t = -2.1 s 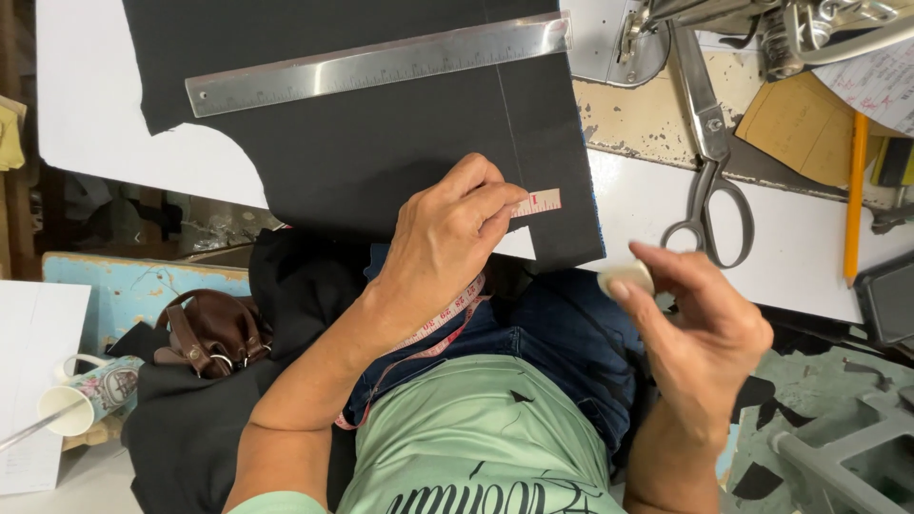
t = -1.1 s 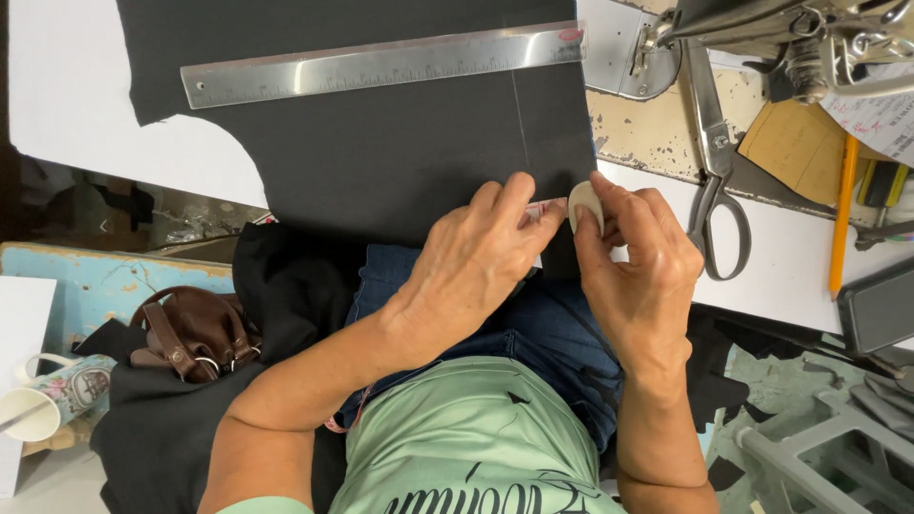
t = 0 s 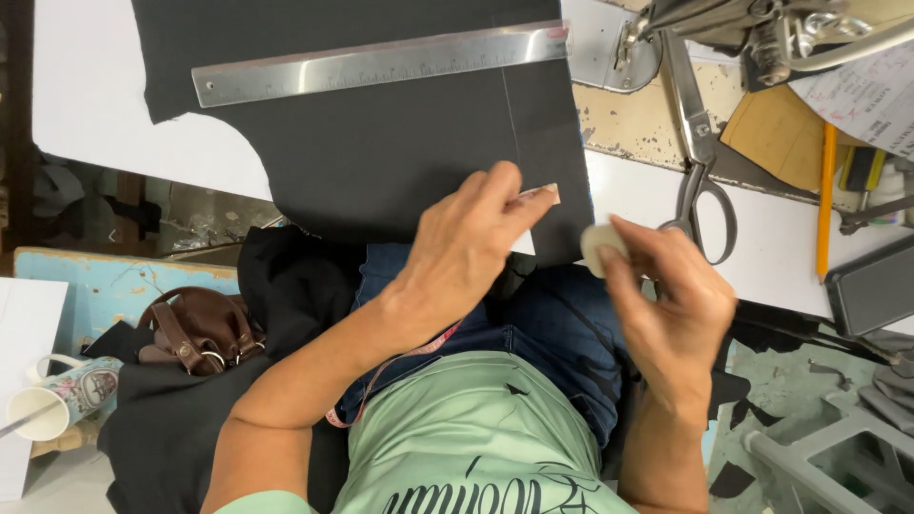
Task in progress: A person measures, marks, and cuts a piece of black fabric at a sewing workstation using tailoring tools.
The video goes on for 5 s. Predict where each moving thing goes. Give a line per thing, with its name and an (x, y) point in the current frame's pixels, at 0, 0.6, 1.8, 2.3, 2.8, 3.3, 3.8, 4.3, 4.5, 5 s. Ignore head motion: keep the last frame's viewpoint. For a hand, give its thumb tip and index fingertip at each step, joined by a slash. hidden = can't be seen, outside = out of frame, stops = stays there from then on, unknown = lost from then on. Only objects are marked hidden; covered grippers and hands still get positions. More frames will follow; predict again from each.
pink measuring tape: (540, 196) (544, 242) (544, 240) (547, 238) (542, 230) (548, 228) (548, 244) (413, 343) (415, 335) (418, 323)
white tailor's chalk: (603, 247) (647, 271) (641, 271) (610, 249) (580, 232) (570, 227) (624, 285) (549, 250) (509, 197) (512, 215)
clear plastic ruler: (383, 64) (383, 64) (383, 64) (383, 64) (383, 64) (383, 64) (383, 64) (389, 64) (382, 46) outside
black fabric piece with chalk lines: (383, 126) (383, 126) (383, 126) (383, 126) (383, 126) (383, 126) (383, 126) (383, 126) (383, 126) (362, 54)
left hand: (515, 201)/(543, 182) (523, 248)/(538, 227) (510, 240)/(534, 237) (503, 243)/(543, 236) (513, 244)/(550, 233) (522, 233)/(539, 235) (513, 254)/(549, 222) (442, 108)/(432, 67) (432, 63)/(424, 39) outside
right hand: (608, 245)/(613, 225) (636, 278)/(660, 249) (634, 275)/(653, 244) (606, 254)/(623, 229) (585, 237)/(586, 211) (580, 234)/(575, 211) (621, 288)/(635, 261) (555, 248)/(547, 245) (519, 201)/(508, 199) (518, 215)/(510, 208)

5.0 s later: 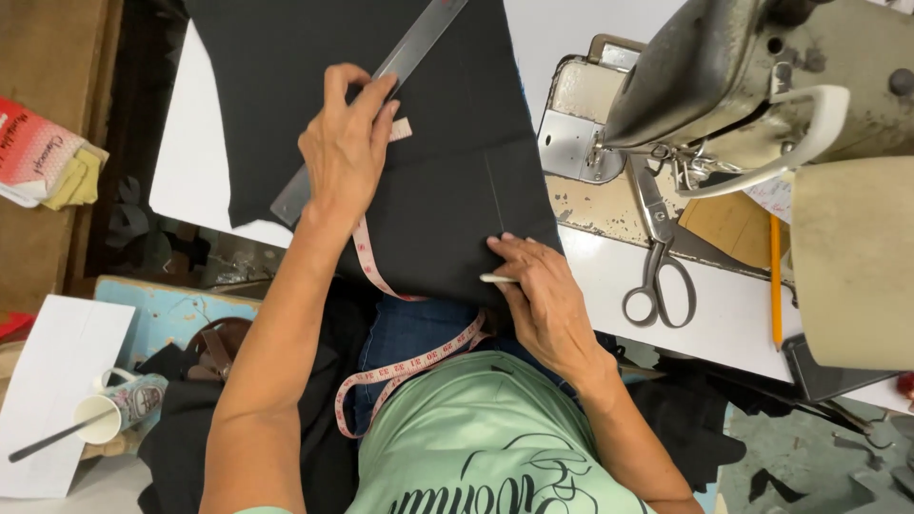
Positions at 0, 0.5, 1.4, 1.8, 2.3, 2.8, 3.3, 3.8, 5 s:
pink measuring tape: (421, 361) (402, 362) (421, 339) (426, 335) (423, 335) (426, 328) (492, 222) (503, 221) (420, 293)
white tailor's chalk: (498, 278) (509, 310) (581, 252) (576, 254) (578, 256) (543, 234) (528, 228) (527, 230) (460, 291)
clear plastic ruler: (380, 94) (375, 135) (361, 157) (361, 157) (361, 157) (361, 157) (361, 157) (361, 157) (377, 69)
black fabric piece with chalk lines: (393, 150) (367, 178) (348, 159) stops
left hand: (389, 103)/(389, 79) (391, 143)/(390, 115) (490, 222)/(493, 212) (491, 221)/(491, 220) (484, 232)/(484, 235) (482, 231)/(481, 234) (481, 228)/(494, 235) (485, 235)/(494, 235) (379, 107)/(392, 101)
right hand: (504, 279)/(497, 273) (511, 309)/(504, 305) (583, 252)/(590, 245) (577, 255)/(584, 247) (581, 257)/(588, 247) (544, 240)/(547, 222) (533, 239)/(530, 220) (528, 237)/(525, 218) (464, 292)/(451, 283)

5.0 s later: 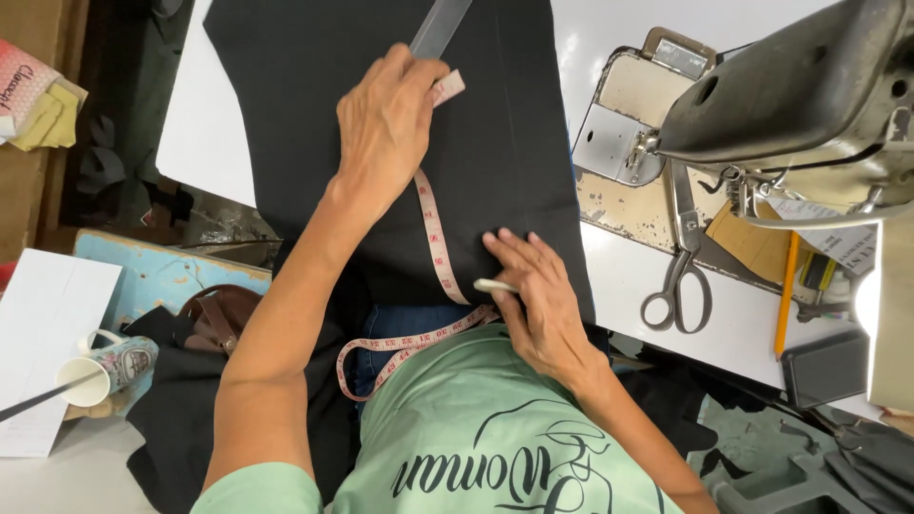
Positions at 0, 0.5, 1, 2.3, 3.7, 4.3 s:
pink measuring tape: (448, 283) (440, 283) (474, 267) (435, 278) (447, 320) (441, 323)
white tailor's chalk: (494, 286) (507, 306) (507, 304) (553, 299) (601, 243) (555, 186)
clear plastic ruler: (428, 40) (405, 59) (688, 24) hidden outside outside
black fabric piece with chalk lines: (421, 154) (421, 154) (421, 154) (388, 168) (368, 151) (368, 151)
left hand: (423, 82)/(438, 76) (409, 108)/(395, 75) (606, 15)/(614, 19) (361, 56)/(358, 86) (485, 182)/(488, 182) (480, 185)/(486, 184)
right hand: (499, 287)/(485, 277) (510, 306)/(507, 307) (512, 305)/(507, 305) (557, 300)/(558, 296) (607, 239)/(609, 229) (561, 191)/(565, 171)

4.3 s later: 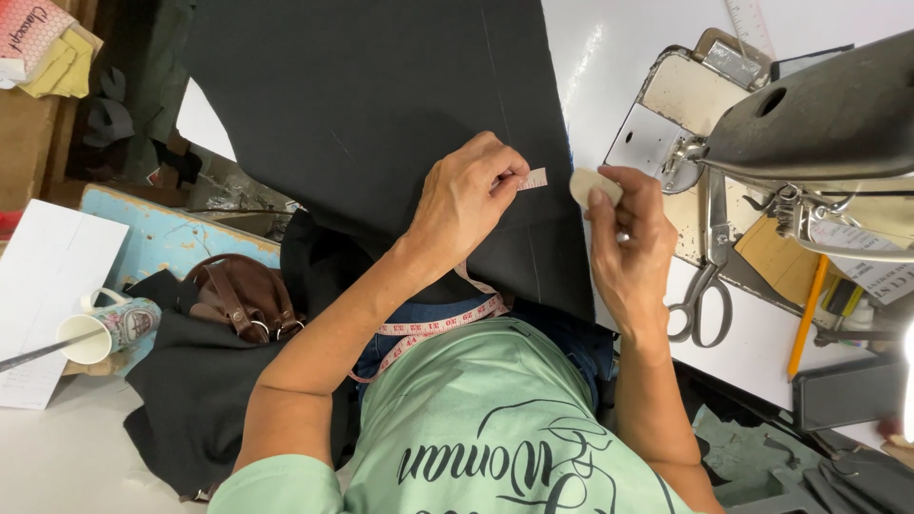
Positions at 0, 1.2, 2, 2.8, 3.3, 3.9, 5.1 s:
pink measuring tape: (460, 317) (441, 317) (447, 325) (474, 290) stops
white tailor's chalk: (594, 188) (556, 173) (573, 214) (560, 219) (559, 220) (557, 219) (564, 129)
left hand: (513, 179)/(521, 179) (527, 179)/(521, 199) (520, 207)/(536, 193) (514, 124)/(521, 117) (516, 126)/(523, 120) (517, 128)/(520, 125) (528, 119)/(532, 143)
right hand: (600, 194)/(606, 173) (558, 173)/(555, 153) (582, 220)/(589, 197) (567, 224)/(570, 202) (565, 225)/(568, 203) (563, 225)/(566, 203) (569, 134)/(565, 115)

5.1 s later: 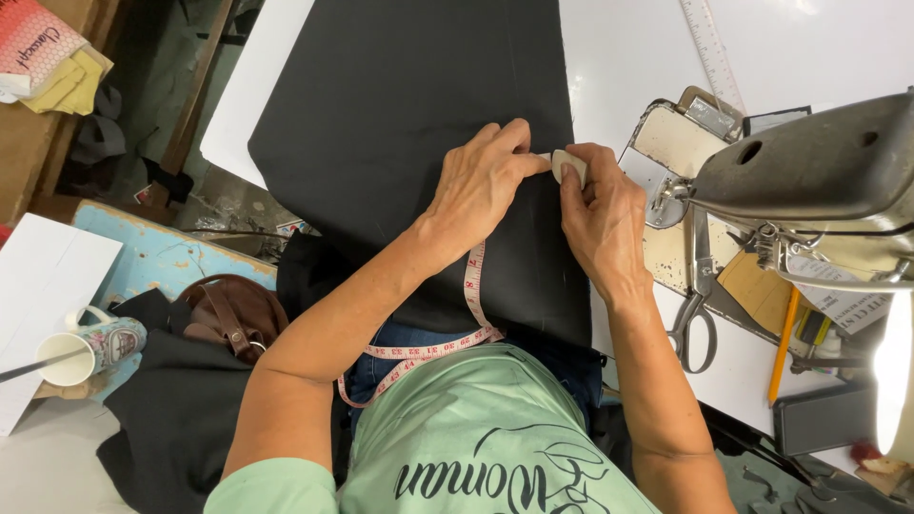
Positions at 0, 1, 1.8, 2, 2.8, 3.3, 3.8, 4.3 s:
white tailor's chalk: (568, 167) (602, 201) (562, 238) (561, 238) (561, 236) (561, 236) (593, 183) (582, 153)
left hand: (540, 157)/(541, 179) (543, 205)/(542, 219) (541, 149)/(549, 142) (533, 152)/(541, 147) (536, 154)/(544, 148) (536, 156)/(542, 151) (540, 150)/(551, 163) (554, 139)/(549, 166)
right hand: (573, 172)/(569, 154) (603, 203)/(606, 187) (569, 243)/(573, 223) (567, 242)/(572, 222) (568, 242)/(571, 222) (566, 241)/(571, 222) (598, 184)/(602, 167) (589, 157)/(585, 143)

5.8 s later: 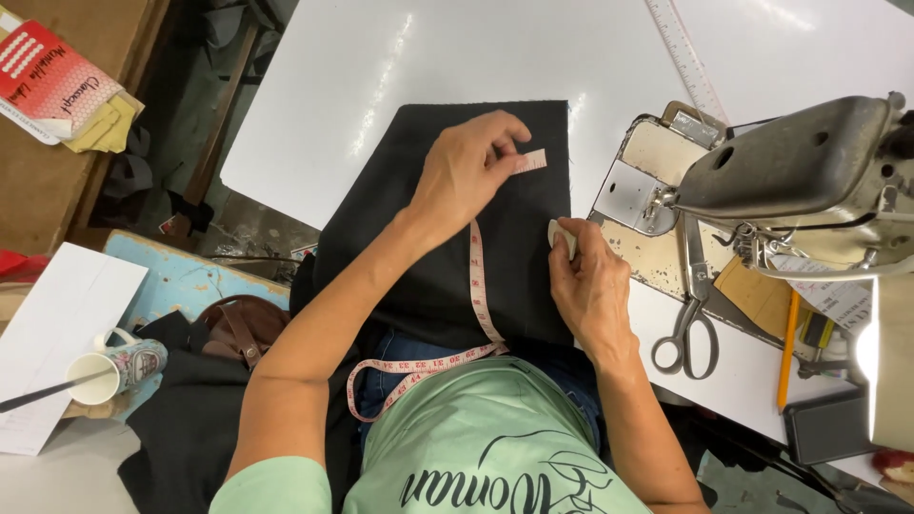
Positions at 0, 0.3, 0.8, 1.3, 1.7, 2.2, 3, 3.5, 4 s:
white tailor's chalk: (561, 238) (561, 239) (562, 239) (562, 237) (561, 237) (566, 158) (555, 158) stops
left hand: (519, 167)/(528, 143) (520, 161)/(527, 141) (517, 160)/(526, 142) (517, 162)/(524, 145) (517, 161)/(526, 148) (519, 153)/(530, 161) (529, 153)/(523, 173) (518, 139)/(534, 146) (514, 98)/(518, 74)
right hand: (565, 243)/(563, 227) (565, 243)/(563, 227) (563, 242)/(562, 227) (565, 243)/(562, 226) (564, 243)/(562, 227) (572, 164)/(568, 151) (559, 163)/(555, 149) stops

